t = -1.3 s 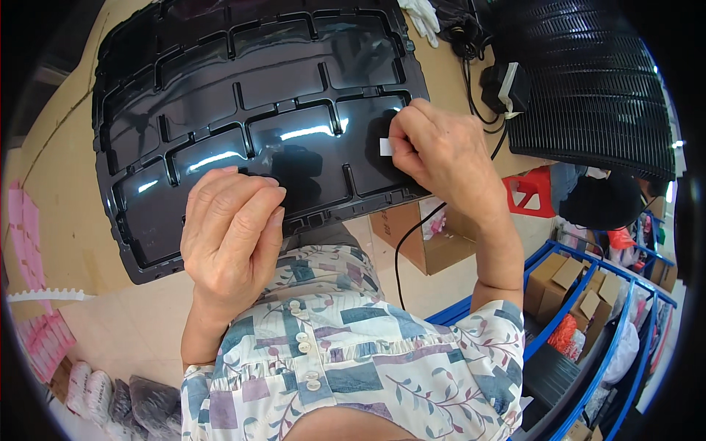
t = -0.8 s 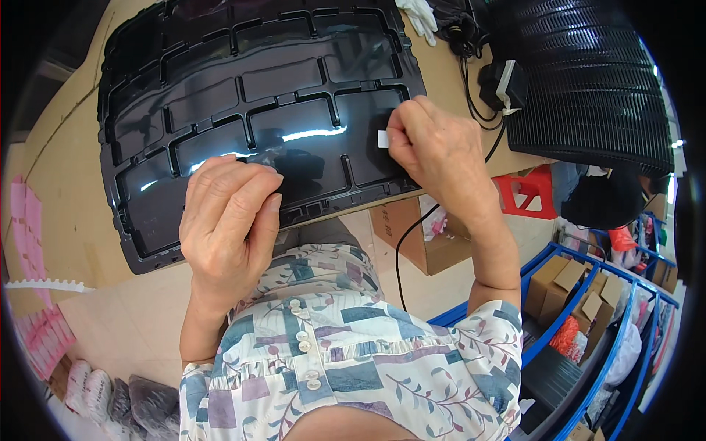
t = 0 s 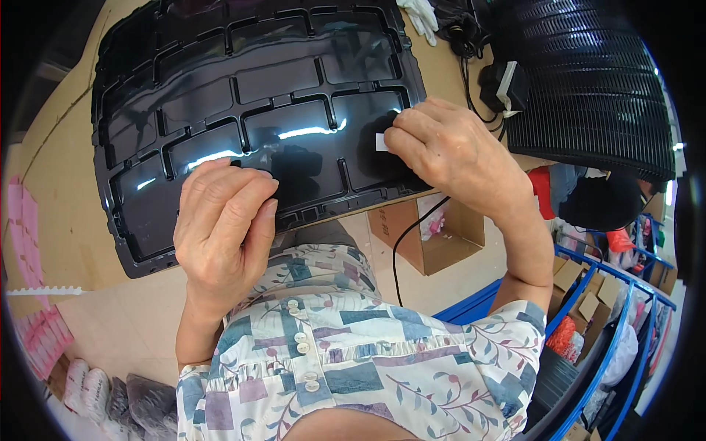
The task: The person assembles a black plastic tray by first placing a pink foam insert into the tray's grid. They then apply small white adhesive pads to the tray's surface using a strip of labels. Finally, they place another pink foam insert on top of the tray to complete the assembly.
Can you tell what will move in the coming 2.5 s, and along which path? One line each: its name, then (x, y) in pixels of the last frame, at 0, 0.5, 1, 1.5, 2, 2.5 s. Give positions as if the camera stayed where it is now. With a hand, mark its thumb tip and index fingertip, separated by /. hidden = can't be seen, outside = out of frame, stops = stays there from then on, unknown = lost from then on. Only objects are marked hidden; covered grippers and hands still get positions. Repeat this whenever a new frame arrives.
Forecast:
small white adhesive pad backing paper: (381, 142) (380, 145) (378, 145) (384, 139) (484, 145) hidden
left hand: (266, 197)/(269, 184) (267, 201)/(271, 186) (264, 196)/(267, 183) (266, 195)/(268, 184) (264, 193)/(268, 182) (71, 340)/(57, 338)
right hand: (412, 147)/(414, 144) (407, 142)/(409, 137) (400, 142)/(402, 139) (406, 149)/(408, 141) (478, 143)/(484, 144) (466, 213)/(464, 213)

